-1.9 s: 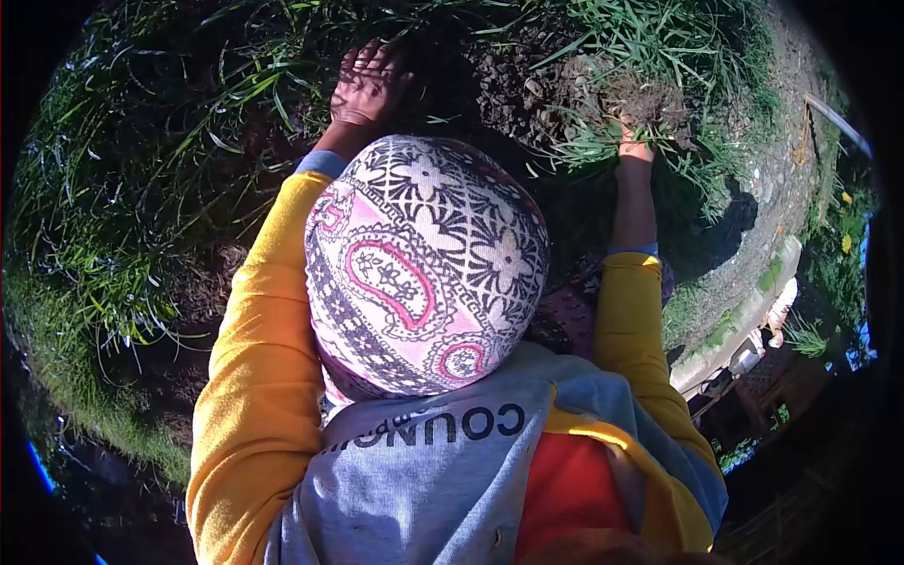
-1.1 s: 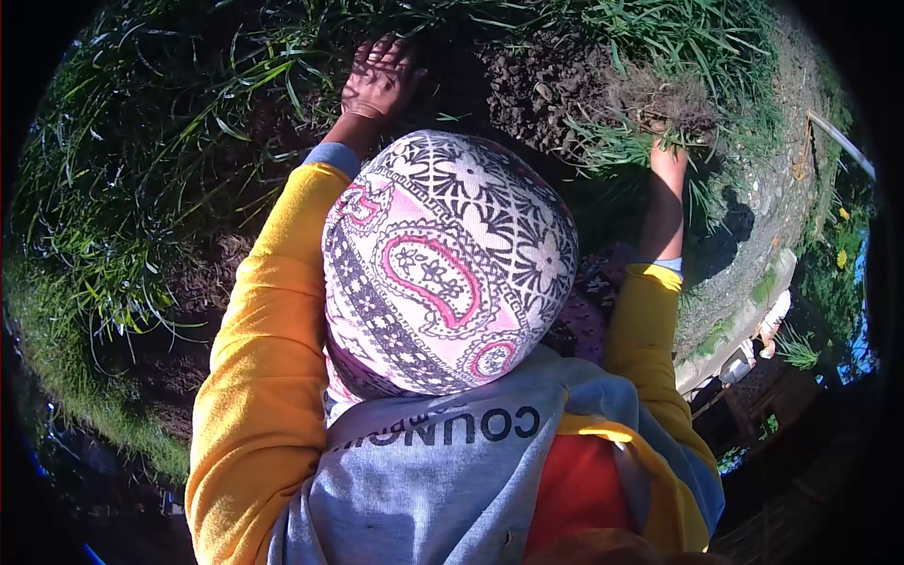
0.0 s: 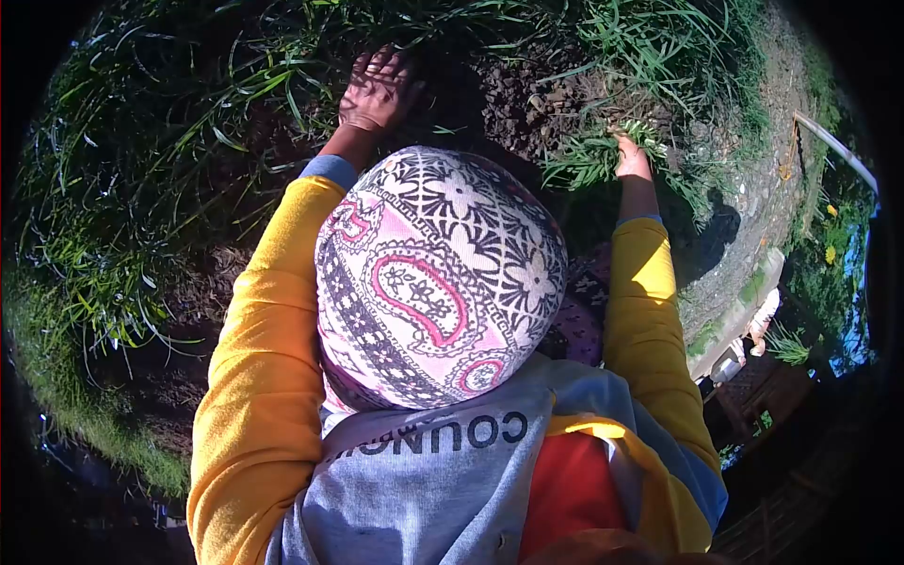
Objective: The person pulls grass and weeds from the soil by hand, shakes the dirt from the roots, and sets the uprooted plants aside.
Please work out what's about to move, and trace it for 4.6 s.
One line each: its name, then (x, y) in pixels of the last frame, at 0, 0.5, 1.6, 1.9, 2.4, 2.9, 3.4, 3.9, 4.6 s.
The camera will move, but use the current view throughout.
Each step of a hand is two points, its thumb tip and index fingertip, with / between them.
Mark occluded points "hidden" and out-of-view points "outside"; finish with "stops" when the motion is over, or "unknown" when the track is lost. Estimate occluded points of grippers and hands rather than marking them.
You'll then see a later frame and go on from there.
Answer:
long grass clump with soil-covered roots: (617, 130) (584, 114) (589, 127) (638, 101) (684, 123) hidden hidden hidden hidden
grass clump with fibrous brown roots: hidden hidden hidden hidden hidden (628, 128) (609, 135) (577, 107) (624, 121)
right hand: (618, 130)/(619, 124) (581, 118)/(586, 110) (595, 125)/(606, 122) (635, 96)/(642, 98) (688, 112)/(696, 113) (636, 138)/(640, 136) (638, 153)/(631, 119) (603, 96)/(607, 98) (655, 145)/(660, 128)

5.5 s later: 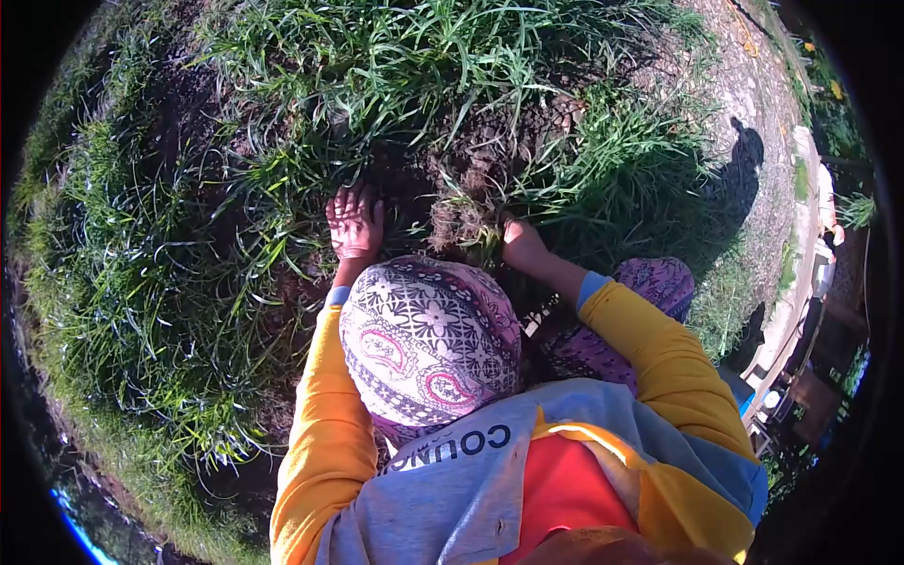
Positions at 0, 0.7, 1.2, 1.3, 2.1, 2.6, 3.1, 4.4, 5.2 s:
grass clump with fibrous brown roots: (473, 219) (545, 166) (549, 162) (549, 162) (555, 159) (554, 160) (552, 159) (485, 219) (552, 208)
right hand: (506, 238)/(503, 228) (565, 168)/(567, 166) (569, 173)/(573, 173) (567, 173)/(571, 174) (578, 165)/(579, 140) (578, 162)/(577, 150) (580, 171)/(572, 141) (526, 230)/(521, 219) (581, 214)/(581, 202)

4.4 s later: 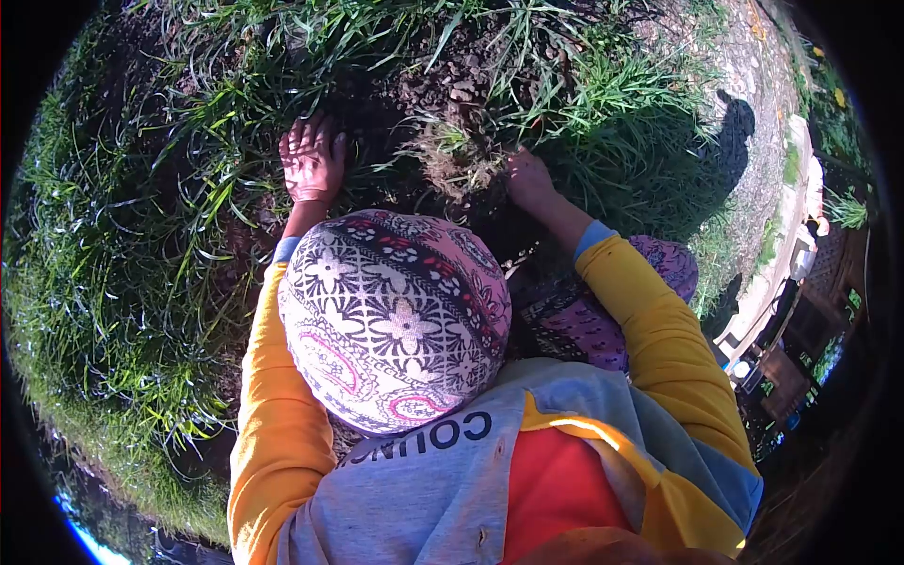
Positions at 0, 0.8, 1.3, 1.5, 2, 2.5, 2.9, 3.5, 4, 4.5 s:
grass clump with fibrous brown roots: (463, 155) (538, 148) (535, 148) (534, 141) (509, 141) (493, 106) (491, 111) (553, 57) (710, 237) hidden
left hand: (339, 136)/(327, 116) (340, 136)/(328, 116) (341, 137)/(328, 116) (341, 137)/(328, 116) (341, 134)/(328, 114) (342, 136)/(329, 117) (342, 137)/(330, 117) (344, 136)/(337, 117) (396, 97)/(393, 86) (486, 123)/(481, 110)
right hand: (509, 169)/(505, 157) (571, 157)/(571, 144) (560, 154)/(564, 151) (564, 148)/(565, 147) (552, 167)/(551, 149) (545, 112)/(550, 101) (531, 121)/(535, 113) (594, 82)/(600, 76) (693, 261)/(700, 264) (575, 436)/(573, 441)

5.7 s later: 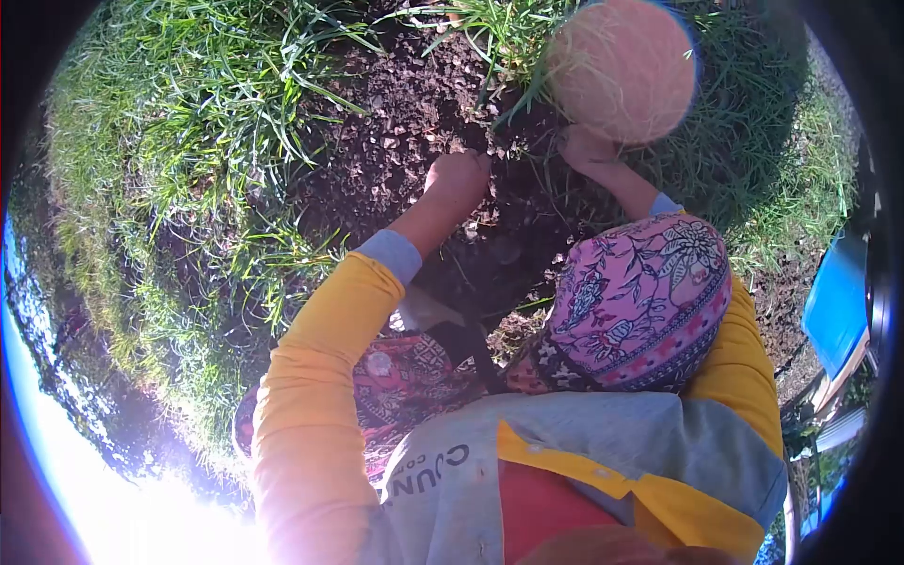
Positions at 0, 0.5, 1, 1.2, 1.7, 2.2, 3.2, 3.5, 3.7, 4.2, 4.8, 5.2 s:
bunch of thin grass with dark roots: (554, 138) (581, 141) (581, 157) (587, 164) (608, 162) (607, 158) (621, 162) (644, 196) (647, 166) (568, 146) (594, 155) (574, 151)
left hand: (482, 181)/(476, 169) (514, 157)/(522, 138) (509, 149)/(505, 143) (526, 141)/(515, 136) (504, 136)/(494, 131) (508, 140)/(501, 132) (474, 118)/(458, 112) (485, 106)/(469, 102) (491, 95)/(475, 89) (467, 121)/(458, 103) (487, 114)/(471, 110) (494, 128)/(488, 122)
right hand: (558, 141)/(570, 144) (579, 120)/(589, 115) (592, 161)/(602, 158) (598, 163)/(601, 162) (603, 172)/(611, 173) (595, 165)/(611, 168) (610, 172)/(622, 173) (639, 201)/(653, 211) (646, 164)/(654, 176) (569, 145)/(588, 149) (575, 181)/(576, 173) (587, 159)/(582, 146)

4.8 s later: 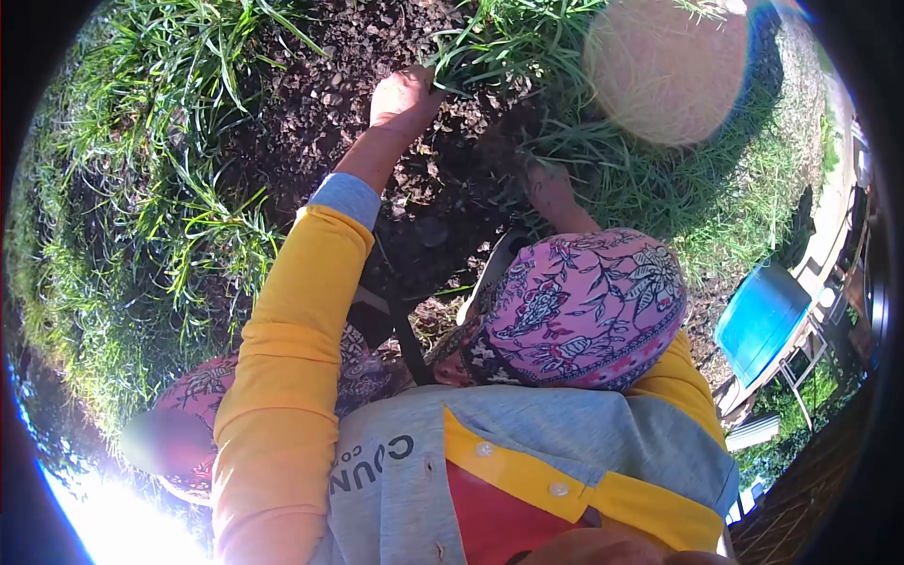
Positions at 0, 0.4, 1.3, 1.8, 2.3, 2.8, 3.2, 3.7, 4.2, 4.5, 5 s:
bunch of thin grass with dark roots: (544, 148) (525, 141) (556, 122) (581, 164) (532, 141) (575, 114) (570, 118) (564, 120) (560, 128) (553, 125) (601, 126)
left hand: (449, 86)/(433, 80) (453, 102)/(447, 95) (499, 144)/(499, 141) (501, 134)/(502, 131) (455, 128)/(459, 124) (470, 131)/(468, 128) (467, 129)/(468, 126) (474, 134)/(469, 132) (472, 136)/(470, 134) (463, 140)/(465, 139) (466, 146)/(466, 145)
right hand: (519, 170)/(522, 163) (538, 151)/(535, 138) (566, 137)/(568, 136) (567, 183)/(576, 175) (547, 168)/(547, 151) (590, 123)/(591, 115) (588, 128)/(589, 126) (574, 149)/(578, 147) (569, 155)/(575, 146) (563, 145)/(572, 139) (595, 130)/(600, 128)

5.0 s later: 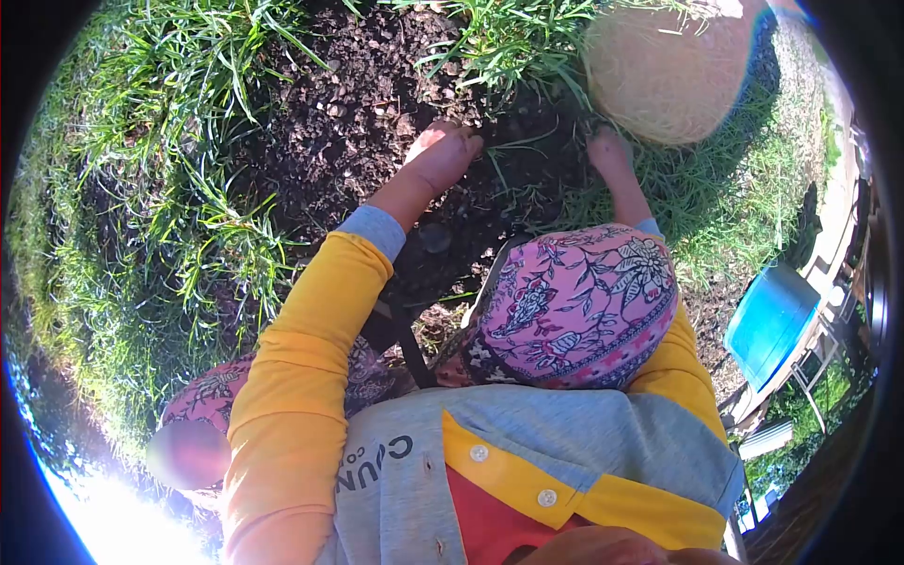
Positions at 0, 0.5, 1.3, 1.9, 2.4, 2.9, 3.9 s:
small grass tuft: hidden (532, 72) (516, 102) (605, 121) hidden hidden hidden
leafy green grass tuft: hidden hidden (545, 58) (545, 58) (557, 72) (524, 117) (487, 64)
left hand: (468, 151)/(468, 151) (470, 152)/(466, 150) (463, 155)/(465, 150) (470, 155)/(468, 153) (472, 159)/(472, 156) (469, 163)/(467, 160) (474, 175)/(469, 175)
right hand: (594, 134)/(599, 132) (541, 89)/(534, 79) (528, 108)/(532, 105) (596, 133)/(606, 127) (558, 84)/(559, 80) (542, 122)/(536, 115) (506, 56)/(507, 57)

